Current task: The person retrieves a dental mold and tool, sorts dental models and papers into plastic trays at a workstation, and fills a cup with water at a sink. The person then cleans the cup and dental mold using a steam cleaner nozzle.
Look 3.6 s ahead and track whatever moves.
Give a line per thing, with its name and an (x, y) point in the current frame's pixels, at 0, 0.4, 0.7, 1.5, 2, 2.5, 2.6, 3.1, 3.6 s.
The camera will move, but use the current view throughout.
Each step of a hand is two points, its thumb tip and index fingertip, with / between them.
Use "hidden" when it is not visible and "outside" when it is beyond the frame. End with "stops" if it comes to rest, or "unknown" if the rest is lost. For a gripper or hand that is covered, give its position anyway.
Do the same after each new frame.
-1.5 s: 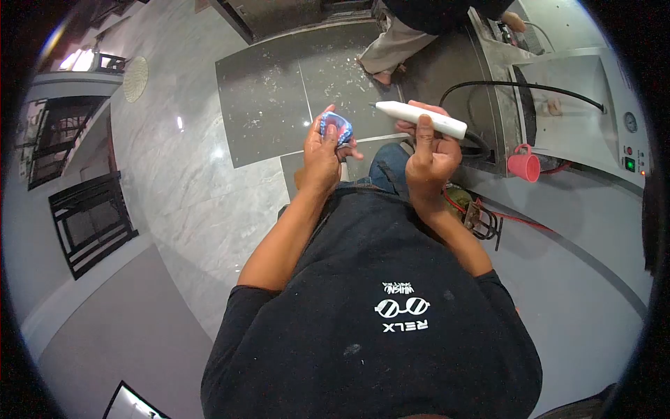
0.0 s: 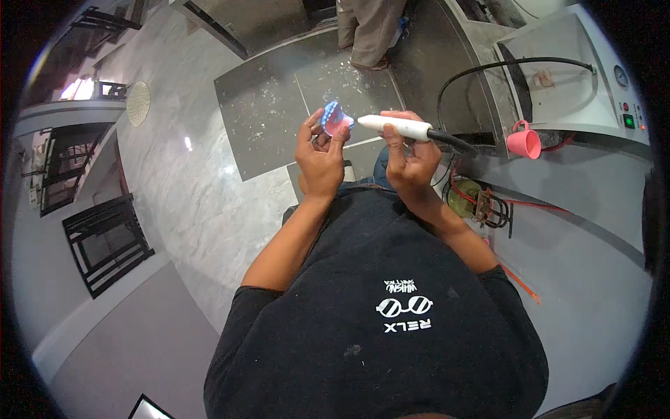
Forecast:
blue and pink dental mold: (336, 118) (334, 119) (330, 121) (332, 123) (345, 122) (417, 115) (454, 119) (514, 141) (499, 132)
white steam nozzle with black hose: (395, 127) (397, 121) (395, 118) (386, 115) (411, 115) (561, 177) (566, 185) (574, 168) (569, 159)
left hand: (346, 123)/(326, 107) (343, 124)/(324, 109) (333, 124)/(321, 112) (334, 121)/(334, 119) (348, 117)/(348, 113) (426, 106)/(425, 109) (463, 115)/(460, 116) (517, 144)/(521, 144) (502, 135)/(508, 135)
right hand: (391, 121)/(390, 115) (388, 117)/(389, 111) (390, 114)/(390, 105) (380, 113)/(382, 104) (409, 112)/(411, 107) (569, 179)/(565, 176) (573, 187)/(569, 183) (582, 170)/(577, 167) (575, 157)/(572, 158)

